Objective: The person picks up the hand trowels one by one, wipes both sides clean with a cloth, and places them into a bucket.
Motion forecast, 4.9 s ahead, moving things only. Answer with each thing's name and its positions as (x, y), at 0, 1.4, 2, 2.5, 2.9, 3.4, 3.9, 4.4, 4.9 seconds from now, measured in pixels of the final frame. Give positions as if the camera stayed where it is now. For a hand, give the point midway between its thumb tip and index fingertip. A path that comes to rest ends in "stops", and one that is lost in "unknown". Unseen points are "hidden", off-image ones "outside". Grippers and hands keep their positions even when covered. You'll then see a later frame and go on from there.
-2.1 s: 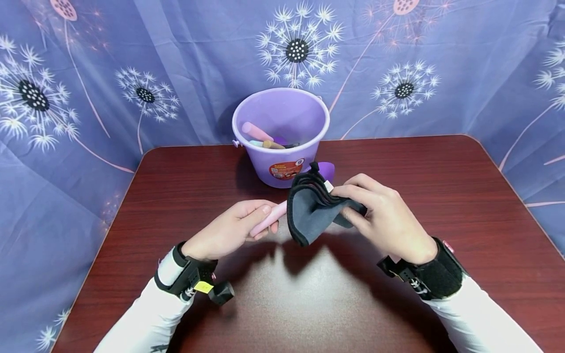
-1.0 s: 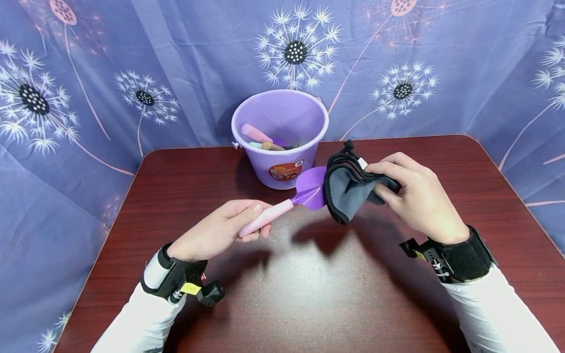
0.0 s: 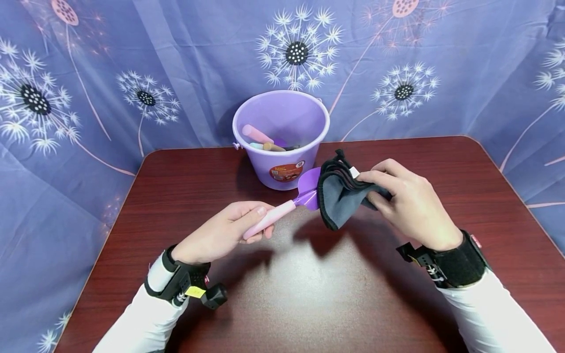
purple trowel with pink handle: (296, 203) (292, 213) (301, 214) (303, 214) (302, 214) (302, 214) (299, 218) (290, 224) (284, 218)
gray cloth with black trim: (346, 191) (326, 199) (346, 184) (351, 174) (350, 174) (338, 184) (324, 198) (316, 209) (314, 218)
left hand: (269, 222) (288, 224) (287, 229) (288, 231) (284, 232) (283, 232) (288, 233) (288, 235) (282, 227)
right hand: (368, 185) (339, 204) (357, 187) (368, 176) (371, 176) (362, 185) (347, 195) (341, 202) (338, 206)

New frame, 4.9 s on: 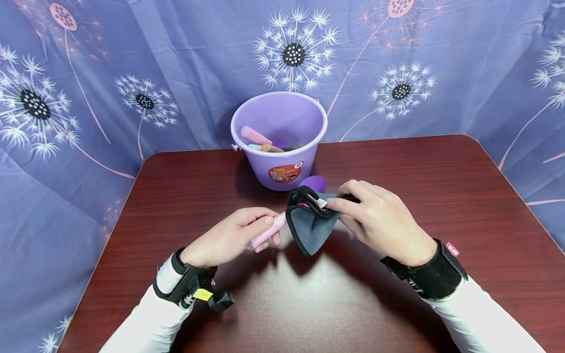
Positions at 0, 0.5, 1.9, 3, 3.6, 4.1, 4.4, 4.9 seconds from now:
purple trowel with pink handle: (282, 219) (292, 205) (295, 214) (298, 217) (286, 221) (282, 223) (288, 220) (298, 212)
gray cloth with black trim: (312, 218) (323, 217) (348, 195) (326, 209) (313, 220) (313, 218) (319, 211) (334, 198)
right hand: (336, 206) (344, 202) (367, 188) (346, 202) (338, 211) (333, 213) (338, 210) (349, 199)

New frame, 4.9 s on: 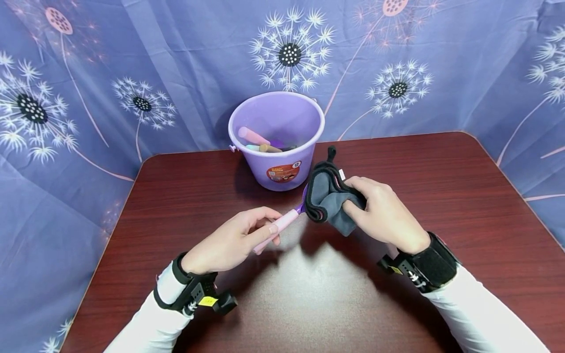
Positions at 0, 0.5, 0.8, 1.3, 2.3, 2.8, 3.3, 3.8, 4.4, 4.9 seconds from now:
purple trowel with pink handle: (296, 212) (297, 213) (298, 215) (298, 216) (293, 210) (288, 212) (289, 212) (294, 210) (285, 216) (263, 192)
gray cloth with black trim: (332, 197) (342, 187) (346, 184) (346, 183) (323, 205) (312, 216) (316, 213) (331, 197) (345, 182) (350, 177)
left hand: (284, 228) (284, 229) (284, 231) (282, 231) (281, 224) (282, 223) (285, 224) (283, 227) (268, 227) (245, 204)
right hand: (347, 198) (357, 189) (362, 182) (368, 176) (342, 194) (332, 205) (333, 208) (346, 198) (361, 187) (370, 183)

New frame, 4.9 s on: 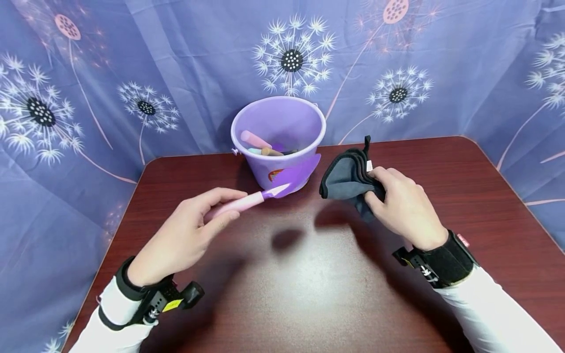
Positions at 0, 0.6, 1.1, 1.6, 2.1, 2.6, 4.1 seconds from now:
purple trowel with pink handle: (266, 194) (254, 147) (270, 131) (283, 140) (284, 149) hidden (284, 150)
gray cloth with black trim: (351, 180) (354, 187) (350, 193) (350, 196) (349, 197) (351, 197) hidden
left hand: (248, 206) (238, 158) (257, 134) (275, 138) (284, 141) (289, 147) unknown
right hand: (371, 186) (380, 193) (377, 198) stops

